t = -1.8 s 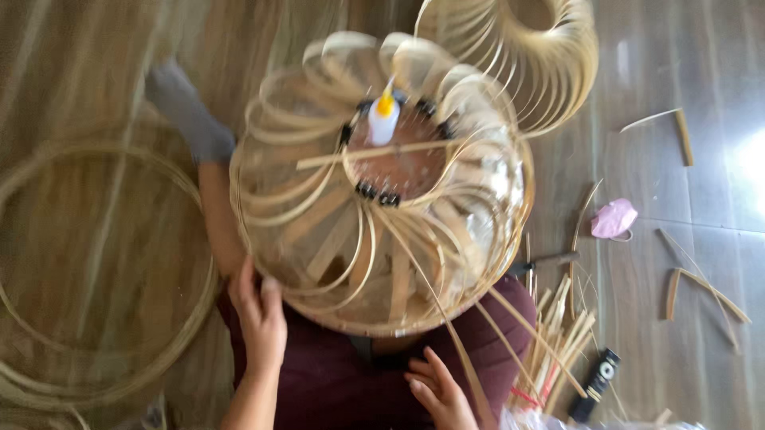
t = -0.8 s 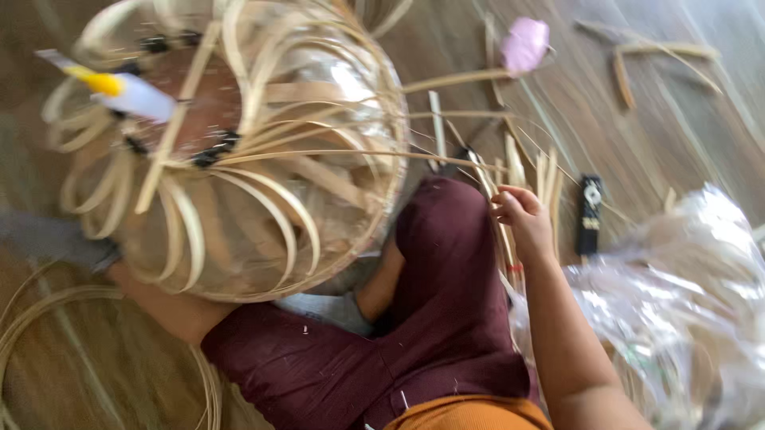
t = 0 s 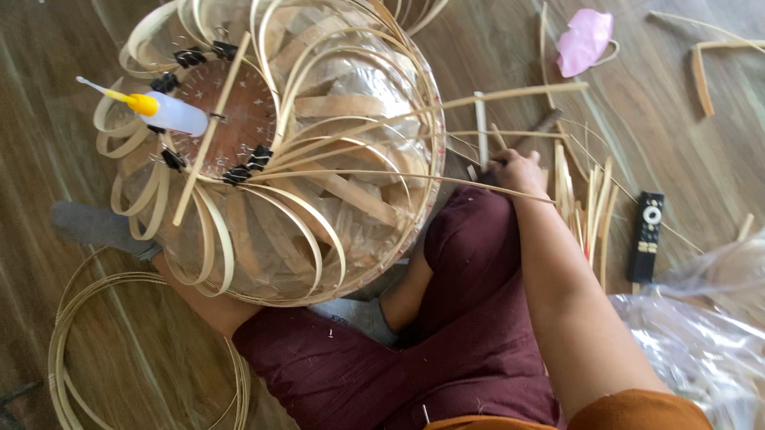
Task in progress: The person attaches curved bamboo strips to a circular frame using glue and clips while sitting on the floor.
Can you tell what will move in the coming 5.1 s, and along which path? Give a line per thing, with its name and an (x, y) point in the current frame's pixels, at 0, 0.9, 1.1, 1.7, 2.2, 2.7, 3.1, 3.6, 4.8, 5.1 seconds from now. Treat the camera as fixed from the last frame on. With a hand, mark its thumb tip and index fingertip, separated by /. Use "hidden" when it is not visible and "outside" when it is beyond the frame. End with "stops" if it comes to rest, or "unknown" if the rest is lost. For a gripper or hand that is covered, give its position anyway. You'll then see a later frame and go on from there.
round bamboo frame on plastic-covered mold: (275, 137) (275, 137) (275, 137) (261, 150) (274, 149) (264, 157) (262, 161) (264, 166) (250, 175) (253, 180)
wooden-handled knife: (524, 143) (432, 308) (346, 369) outside outside outside outside outside outside outside
thin bamboo strip: (400, 176) (400, 176) (400, 176) (400, 176) (400, 176) (400, 176) (400, 176) (400, 176) (295, 214) (291, 211)
left hand: (282, 331)/(267, 306) (287, 333)/(288, 310) (299, 387)/(276, 355) outside outside outside (242, 425)/(218, 424) outside (203, 412)/(176, 413) (204, 409)/(176, 409)
right hand: (491, 165)/(500, 155) (426, 315)/(427, 299) (353, 338)/(342, 327) (333, 323)/(290, 309) (314, 307)/(288, 301) (312, 309)/(280, 308) (306, 314)/(280, 311) (408, 245)/(412, 228) (321, 316)/(302, 308) (317, 312)/(294, 306)

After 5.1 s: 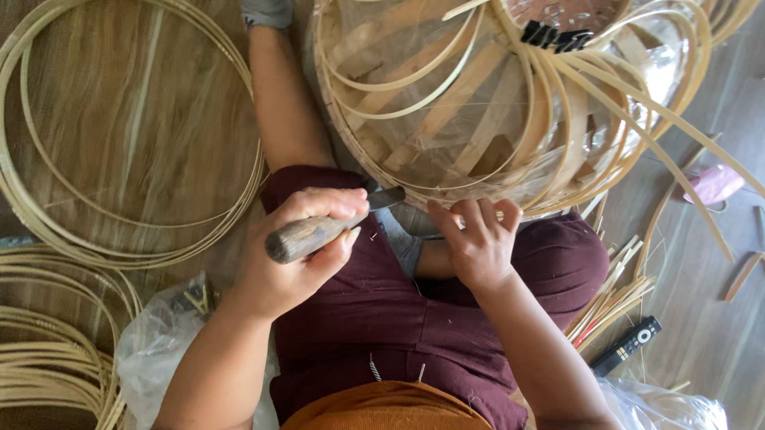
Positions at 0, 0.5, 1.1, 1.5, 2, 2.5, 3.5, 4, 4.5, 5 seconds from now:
round bamboo frame on plastic-covered mold: (504, 62) (504, 66) (506, 64) (506, 58) (526, 47) (526, 47) (526, 47) (511, 48) (484, 40) (491, 23)
wooden-handled knife: (329, 225) (333, 223) (342, 232) (351, 198) (383, 234) (428, 271) (395, 238) (413, 194) (472, 258) (687, 287)
thin bamboo strip: (657, 146) (657, 146) (657, 146) (657, 146) (657, 146) (580, 148) (577, 145) (574, 131) (547, 141) (579, 119)
left hand: (353, 233)/(347, 214) (358, 230)/(352, 210) (364, 236)/(359, 217) (372, 206)/(369, 186) (409, 246)/(407, 224) (448, 290)/(456, 260) (419, 248)/(416, 228) (439, 202)/(431, 177) (481, 260)/(507, 226) (493, 195)/(515, 142)
right hand: (445, 221)/(431, 200) (441, 219)/(427, 201) (430, 213)/(423, 200) (425, 212)/(420, 198) (588, 203)/(618, 183) (590, 232)/(587, 205) (510, 234)/(516, 219) (485, 207)/(487, 202) (482, 229)/(488, 211) (631, 270)/(629, 250)

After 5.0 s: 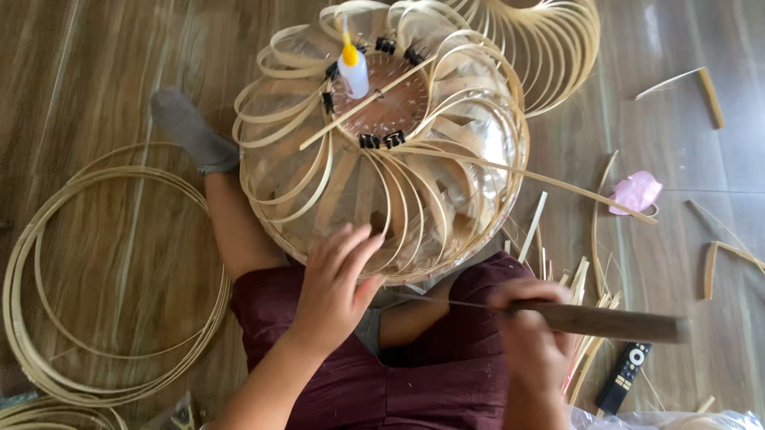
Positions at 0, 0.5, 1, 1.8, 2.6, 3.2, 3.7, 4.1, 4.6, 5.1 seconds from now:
round bamboo frame on plastic-covered mold: (382, 143) (382, 143) (382, 143) (382, 143) (382, 143) (382, 143) (382, 143) (382, 143) (382, 143) (378, 168)
wooden-handled knife: (562, 317) (537, 333) (555, 331) hidden hidden hidden hidden hidden hidden hidden
long thin bamboo strip: (528, 176) (528, 176) (528, 176) (528, 176) (528, 176) (528, 176) (528, 176) (525, 194) (483, 203) (463, 196)
left hand: (385, 280)/(378, 238) (420, 233)/(408, 179) (422, 228)/(410, 176) (424, 227)/(410, 182) (418, 223)/(404, 172) (418, 222)/(405, 172) (420, 225)/(404, 172) (421, 225)/(405, 172) (378, 294)/(357, 252) (364, 325)/(358, 298)
right hand: (514, 313)/(509, 296) (510, 353)/(517, 333) (532, 335)/(541, 342) (376, 164)/(377, 124) (354, 147)/(357, 135) (359, 146)/(359, 132) (496, 206)/(510, 159) (598, 278)/(611, 251) (465, 320)/(452, 300) (418, 287)/(411, 278)

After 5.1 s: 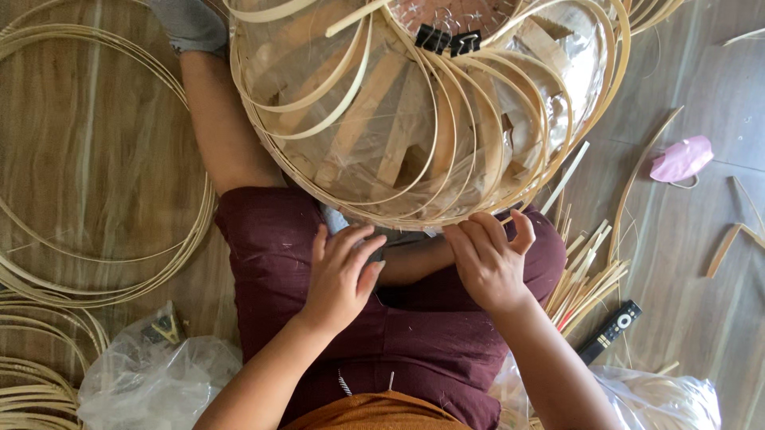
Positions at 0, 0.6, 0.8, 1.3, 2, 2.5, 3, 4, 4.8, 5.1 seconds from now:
round bamboo frame on plastic-covered mold: (424, 66) (421, 63) (427, 63) (423, 47) (423, 37) stops
black binder clip: (426, 36) (426, 36) (426, 36) (426, 36) (426, 36) (426, 34) (429, 19) (426, 35) stops
long thin bamboo strip: (544, 137) (545, 130) (546, 129) (545, 118) hidden hidden hidden hidden (575, 98) (575, 98)
left hand: (381, 263)/(380, 234) (374, 239)/(390, 217) (372, 238)/(390, 217) (386, 245)/(400, 214) (487, 155)/(482, 83) (489, 152)/(471, 90) (488, 156)/(475, 81) (490, 153)/(474, 82) (489, 144)/(482, 64) (489, 144)/(487, 64)
right hand: (454, 235)/(449, 225) (433, 230)/(425, 222) (432, 231)/(425, 222) (436, 234)/(425, 220) (497, 90)/(509, 90) (430, 20)/outside (427, 11)/outside (424, 6)/outside (576, 89)/(598, 53) (598, 138)/(610, 115)

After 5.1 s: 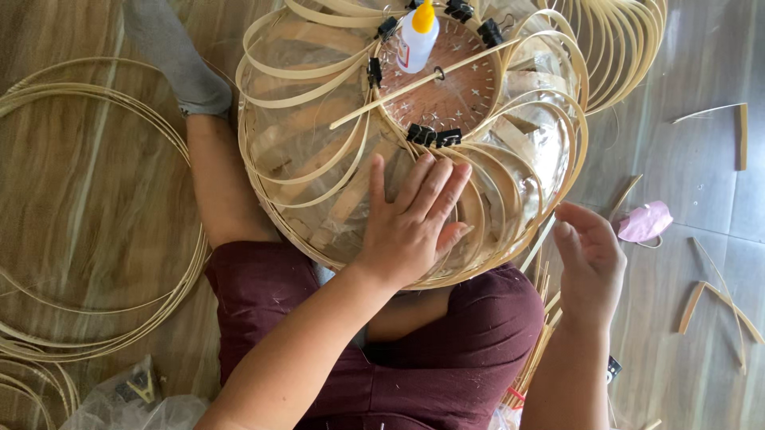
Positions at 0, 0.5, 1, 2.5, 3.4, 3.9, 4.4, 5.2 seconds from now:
glue bottle with yellow cap: (417, 39) (417, 39) (417, 39) (500, 196) (492, 193) (553, 131) (442, 30) (442, 14)
black binder clip: (415, 133) (416, 150) (512, 93) hidden (545, 220) (561, 190) hidden hidden
left hand: (468, 226)/(464, 165) (465, 231)/(455, 184) (469, 232)/(465, 169) (476, 232)/(470, 180) (476, 228)/(469, 178) (473, 222)/(473, 160) stops
right hand: (559, 223)/(567, 204) (420, 135)/(430, 113) (506, 42)/(486, 35) (490, 211)/(514, 184) (484, 204)/(507, 179) (575, 144)/(546, 125) (423, 57)/(458, 18) (474, 112)/(479, 77)

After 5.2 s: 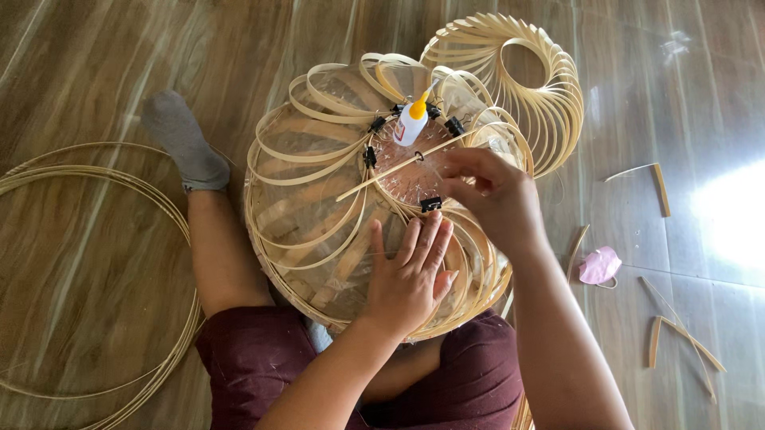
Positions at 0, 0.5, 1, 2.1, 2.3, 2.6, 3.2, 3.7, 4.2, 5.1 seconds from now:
black binder clip: hidden (410, 193) (426, 205) (409, 197) stops
right hand: (445, 185)/(446, 161) (416, 197)/(415, 182) (414, 185)/(417, 170) (415, 198)/(433, 197) (414, 200)/(434, 199) (418, 197)/(431, 195) (421, 194)/(431, 191) (417, 197)/(418, 165) (418, 193)/(419, 183) (521, 292)/(524, 274)

